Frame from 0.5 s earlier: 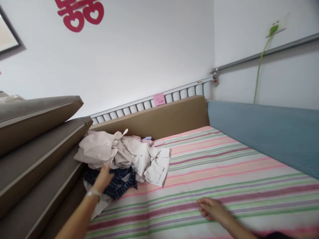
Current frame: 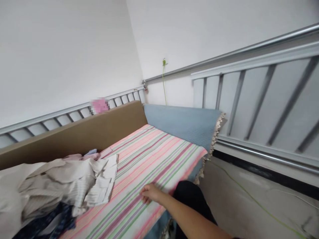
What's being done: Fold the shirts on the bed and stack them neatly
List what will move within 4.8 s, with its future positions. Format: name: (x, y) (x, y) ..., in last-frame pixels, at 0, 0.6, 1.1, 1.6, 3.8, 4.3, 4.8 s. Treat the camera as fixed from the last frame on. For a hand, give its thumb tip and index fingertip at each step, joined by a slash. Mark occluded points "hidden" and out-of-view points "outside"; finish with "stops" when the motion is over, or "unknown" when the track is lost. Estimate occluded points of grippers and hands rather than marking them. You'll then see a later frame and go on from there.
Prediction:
white pinstriped shirt: (82, 183) (82, 183) (82, 183) (82, 183) hidden (151, 170) (148, 180)
right hand: (141, 193)/(140, 193) (141, 190)/(142, 191) (140, 194)/(142, 194) (137, 183)/(139, 190) unknown

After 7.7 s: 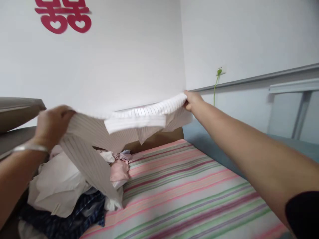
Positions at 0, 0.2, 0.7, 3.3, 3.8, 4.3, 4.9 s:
white pinstriped shirt: (132, 127) (141, 151) (149, 196) (161, 197) (160, 198) (159, 199) (155, 202)
left hand: (72, 111)/(69, 113) (90, 159)/(91, 155) outside unknown
right hand: (183, 90)/(182, 92) (184, 123)/(184, 124) (201, 183)/(199, 185) unknown

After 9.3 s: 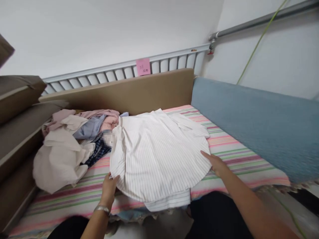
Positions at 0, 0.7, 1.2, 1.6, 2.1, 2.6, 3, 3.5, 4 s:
white pinstriped shirt: (157, 156) (156, 156) (154, 163) (154, 163) (155, 153) (153, 155) (155, 153) (153, 153) (152, 153)
left hand: (120, 175)/(117, 172) (124, 191)/(122, 191) (117, 203)/(110, 198) unknown
right hand: (200, 152)/(200, 154) (194, 173)/(193, 173) (193, 183)/(194, 185) (197, 186)/(199, 191) (165, 160)/(163, 154) (161, 160)/(159, 153) stops

